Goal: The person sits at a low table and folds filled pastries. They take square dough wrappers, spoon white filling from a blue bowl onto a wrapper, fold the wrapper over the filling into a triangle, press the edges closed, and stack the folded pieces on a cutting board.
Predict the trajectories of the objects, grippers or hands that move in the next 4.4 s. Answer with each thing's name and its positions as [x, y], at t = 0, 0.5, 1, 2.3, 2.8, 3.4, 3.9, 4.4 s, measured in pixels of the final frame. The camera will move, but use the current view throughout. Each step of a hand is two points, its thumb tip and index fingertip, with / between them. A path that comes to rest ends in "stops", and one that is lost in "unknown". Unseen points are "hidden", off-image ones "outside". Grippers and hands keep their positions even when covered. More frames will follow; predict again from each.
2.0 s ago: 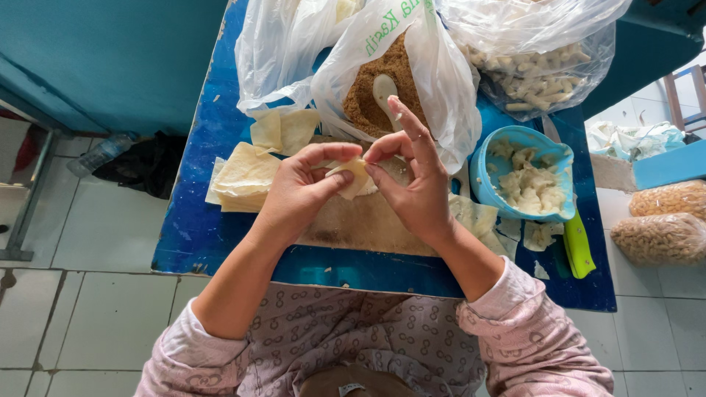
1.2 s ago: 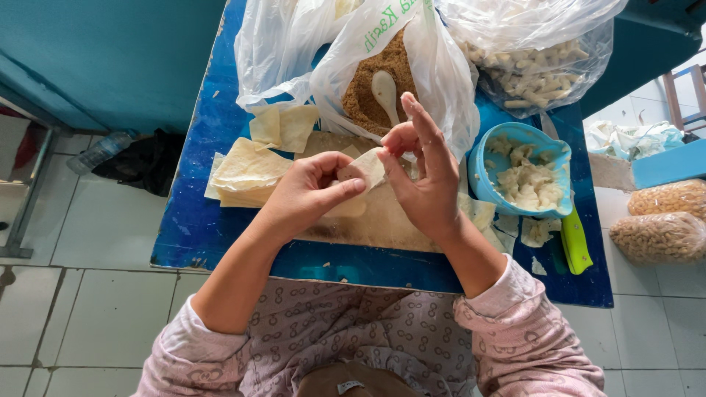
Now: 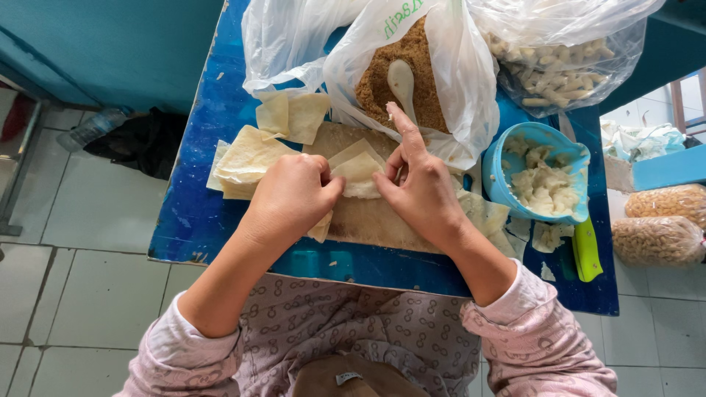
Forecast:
square dough wrapper: [321, 226] [328, 200] [352, 179] [320, 186] [365, 180] stops
square dough wrapper: hidden hidden hidden [260, 228] [292, 246] [362, 243] [372, 188] [374, 195]
left hand: [343, 178]/[327, 184] [331, 148]/[334, 164] [346, 184]/[339, 148] [253, 200]/[248, 191] [298, 210]/[304, 192] [346, 224]/[343, 217] [359, 184]/[356, 171] [259, 201]/[251, 188]
right hand: [378, 177]/[395, 101] [359, 193]/[370, 111] [372, 185]/[383, 101] [337, 161]/[344, 99] [321, 249]/[314, 220] [368, 234]/[397, 178] [382, 187]/[406, 140] [301, 194]/[311, 128]

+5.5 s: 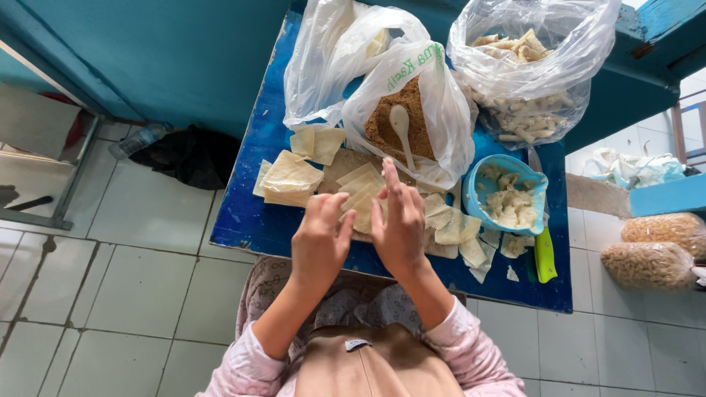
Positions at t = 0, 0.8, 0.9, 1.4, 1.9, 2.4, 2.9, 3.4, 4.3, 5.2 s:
square dough wrapper: [302, 141] [331, 187] [351, 204] [384, 262] [373, 223] [384, 234] stops
left hand: [351, 213]/[343, 194] [330, 201]/[342, 189] [343, 209]/[354, 203] [372, 267]/[369, 256] [358, 225]/[355, 211] [356, 241]/[350, 224] [361, 243]/[349, 232] [369, 243]/[360, 233] [369, 235]/[364, 234] [369, 234]/[359, 208]
right hand: [373, 202]/[388, 160] [350, 222]/[357, 189] [375, 216]/[403, 171] [385, 272]/[403, 211] [374, 234]/[394, 192] [479, 237]/[481, 223] [481, 236]/[489, 226] [418, 239]/[386, 213] [417, 231]/[394, 211] [406, 223]/[373, 198]

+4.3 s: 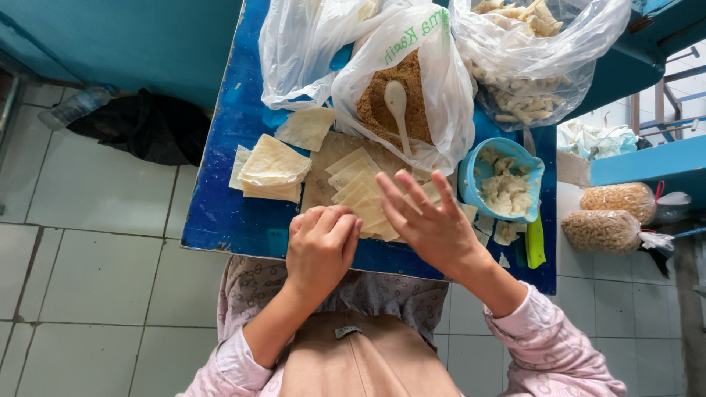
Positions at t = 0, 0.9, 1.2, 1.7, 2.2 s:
left hand: [359, 223]/[355, 222] [359, 220]/[347, 193] [361, 218]/[354, 183] [361, 221]/[352, 184] [350, 219]/[344, 187]
right hand: [408, 216]/[384, 195] [395, 207]/[362, 182] [407, 198]/[373, 169] [394, 192]/[362, 170] [477, 195]/[477, 167]

